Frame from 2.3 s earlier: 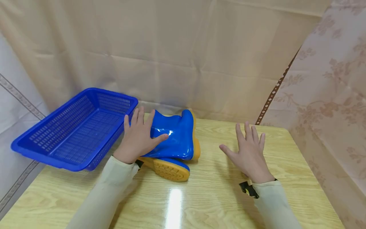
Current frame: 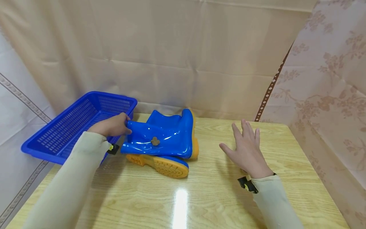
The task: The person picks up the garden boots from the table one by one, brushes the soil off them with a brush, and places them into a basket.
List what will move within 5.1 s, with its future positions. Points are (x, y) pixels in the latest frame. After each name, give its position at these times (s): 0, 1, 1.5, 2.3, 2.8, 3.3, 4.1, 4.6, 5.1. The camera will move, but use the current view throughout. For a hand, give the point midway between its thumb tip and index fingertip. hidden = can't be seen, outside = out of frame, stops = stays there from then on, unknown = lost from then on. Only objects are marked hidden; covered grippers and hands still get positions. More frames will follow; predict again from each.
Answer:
blue rubber boot with yellow sole: (167, 139) (167, 136) (169, 134) (171, 134) (179, 127) (192, 126) (189, 123) (186, 121) (186, 121)
left hand: (131, 128) (133, 125) (137, 126) (152, 133) (163, 118) (183, 123) (176, 125) (171, 121) (168, 121)

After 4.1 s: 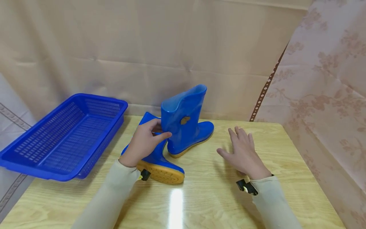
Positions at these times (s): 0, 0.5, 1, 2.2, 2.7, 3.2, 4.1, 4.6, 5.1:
pink cleaning brush: hidden hidden (240, 153) (229, 117) (220, 112) (211, 114) (206, 116) (203, 117) (200, 120)
left hand: (171, 129) (165, 125) stops
right hand: (224, 138) (224, 143) (239, 158) (230, 131) (220, 123) (214, 126) (211, 129) (210, 130) (208, 131)

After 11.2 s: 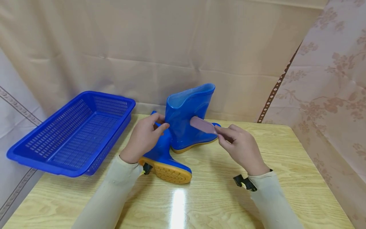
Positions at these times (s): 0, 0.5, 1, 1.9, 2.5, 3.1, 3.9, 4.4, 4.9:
pink cleaning brush: (208, 128) (210, 128) (208, 127) (210, 124) (208, 128) (212, 129) (209, 128) (213, 121) (224, 115)
right hand: (218, 133) (219, 133) (218, 133) (220, 131) (218, 133) (221, 136) (217, 136) (222, 136) (226, 131)

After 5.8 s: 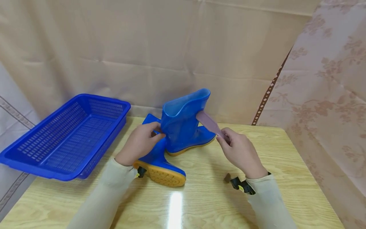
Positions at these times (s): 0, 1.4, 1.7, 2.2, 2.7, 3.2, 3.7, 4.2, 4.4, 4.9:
blue rubber boot with yellow sole: (183, 127) (211, 129) (211, 129) (215, 132) (208, 120) (193, 119) (188, 123) stops
pink cleaning brush: (212, 126) hidden (232, 116) (242, 119) (253, 122) (251, 108) (224, 114) (214, 118) (210, 119) (208, 118)
left hand: (167, 134) (197, 115) (204, 112) (207, 120) (195, 110) (183, 117) (176, 122) (175, 116) stops
right hand: (218, 137) (232, 128) (232, 127) (239, 130) (246, 125) (250, 119) (230, 127) (220, 124) (218, 123) (216, 127)

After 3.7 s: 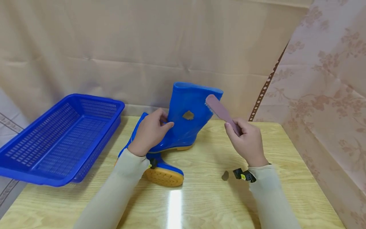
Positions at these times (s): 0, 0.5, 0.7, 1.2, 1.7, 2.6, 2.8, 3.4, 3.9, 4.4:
pink cleaning brush: (222, 113) (211, 117) (208, 118) (205, 117) (203, 117) (199, 121) (199, 121) (200, 125) (198, 126) (203, 122)
right hand: (228, 126) (217, 123) (215, 122) (214, 126) (211, 124) (207, 129) (207, 128) (209, 129) (204, 133) (210, 127)

